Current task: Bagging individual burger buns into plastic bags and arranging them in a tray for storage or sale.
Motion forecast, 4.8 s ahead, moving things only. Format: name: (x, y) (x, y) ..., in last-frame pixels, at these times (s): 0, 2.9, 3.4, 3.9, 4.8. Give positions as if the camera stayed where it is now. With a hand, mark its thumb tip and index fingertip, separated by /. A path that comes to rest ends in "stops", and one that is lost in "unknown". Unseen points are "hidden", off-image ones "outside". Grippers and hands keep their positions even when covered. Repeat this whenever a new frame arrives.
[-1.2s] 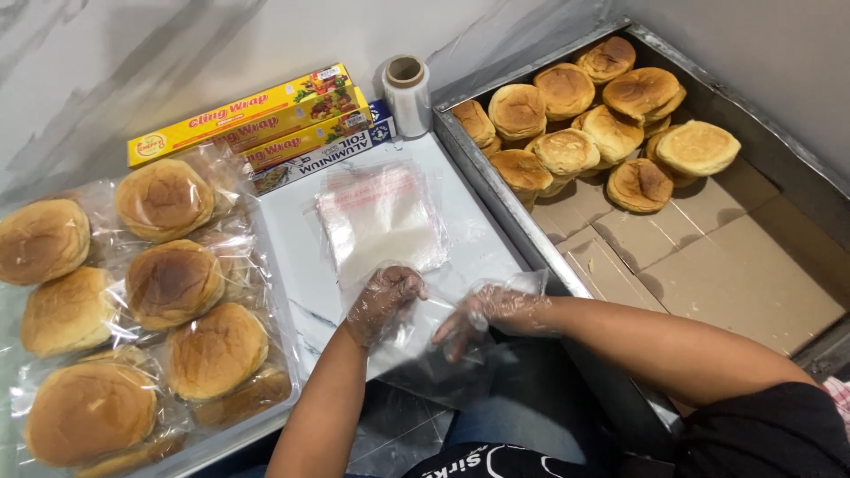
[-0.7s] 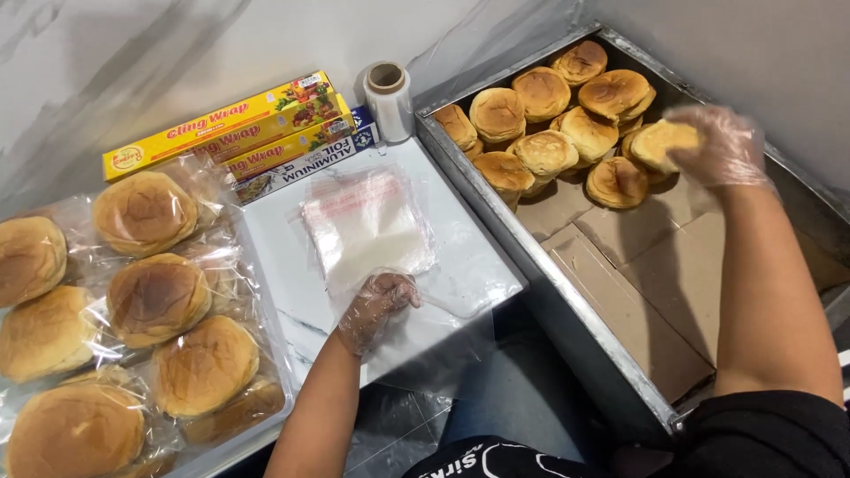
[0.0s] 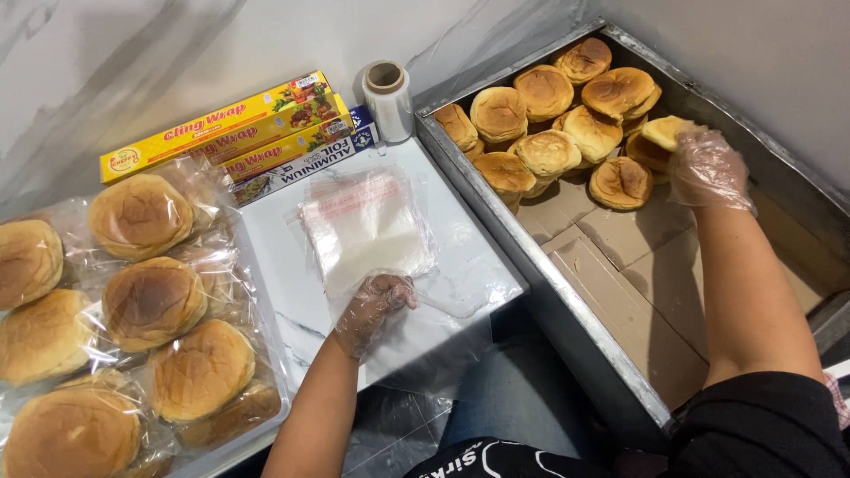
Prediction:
golden burger bun: (671, 134) hidden hidden (557, 120) (434, 309)
clear plastic bag: (432, 332) (418, 353) (417, 352) (430, 345) (429, 343)
left hand: (404, 288)/(410, 301) (395, 295)/(407, 307) (390, 301)/(399, 302) (403, 301)/(407, 309) (411, 303)/(406, 304)

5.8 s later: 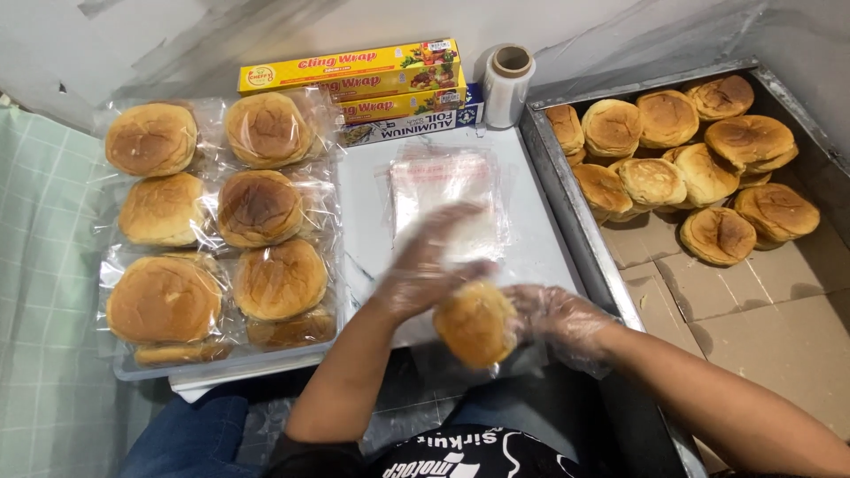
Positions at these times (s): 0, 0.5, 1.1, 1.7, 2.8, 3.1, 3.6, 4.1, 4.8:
golden burger bun: (475, 324) (482, 283) (470, 343) (488, 278) (476, 282) (450, 270) (457, 263) (482, 275) (476, 277)
clear plastic bag: (478, 340) (477, 308) (470, 343) (481, 277) (482, 289) (461, 272) (473, 268) (490, 275) (487, 268)
left hand: (496, 279)/(491, 218) (439, 279)/(433, 254) (476, 285)/(482, 267) (428, 275)/(412, 233) (485, 310)/(474, 289) (464, 296)/(454, 276) (472, 287)/(464, 266) (459, 282)/(447, 266) (472, 286)/(460, 263)
right hand: (513, 331)/(499, 293) (518, 292)/(506, 268) (501, 346)/(486, 321) (516, 302)/(505, 263) (501, 297)/(498, 280) (530, 261)/(528, 234) (501, 295)/(500, 266) (536, 260)/(531, 253) (527, 256)/(514, 244)

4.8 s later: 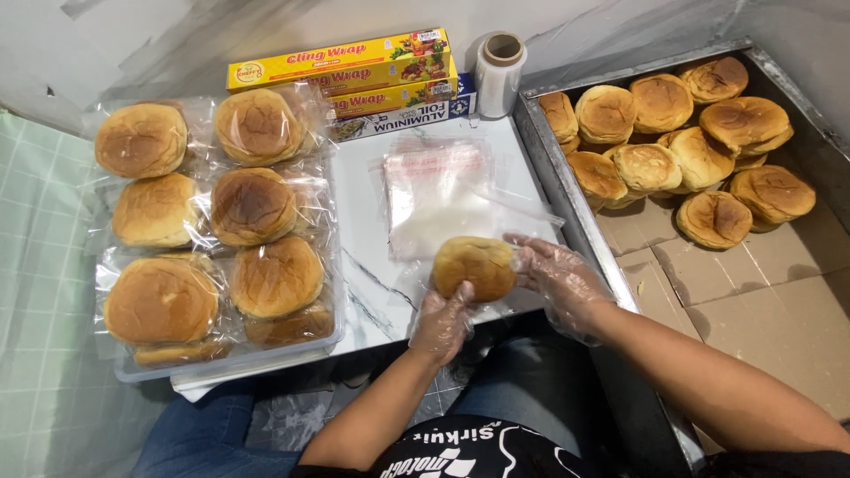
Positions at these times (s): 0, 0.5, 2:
golden burger bun: (474, 268) (492, 282) (460, 281)
clear plastic bag: (485, 259) (486, 276) (461, 288)
left hand: (470, 278)/(458, 255) (453, 291)/(430, 237) (431, 303)/(432, 303)
right hand: (524, 246)/(510, 234) (524, 246)/(508, 244) (500, 291)/(499, 296)

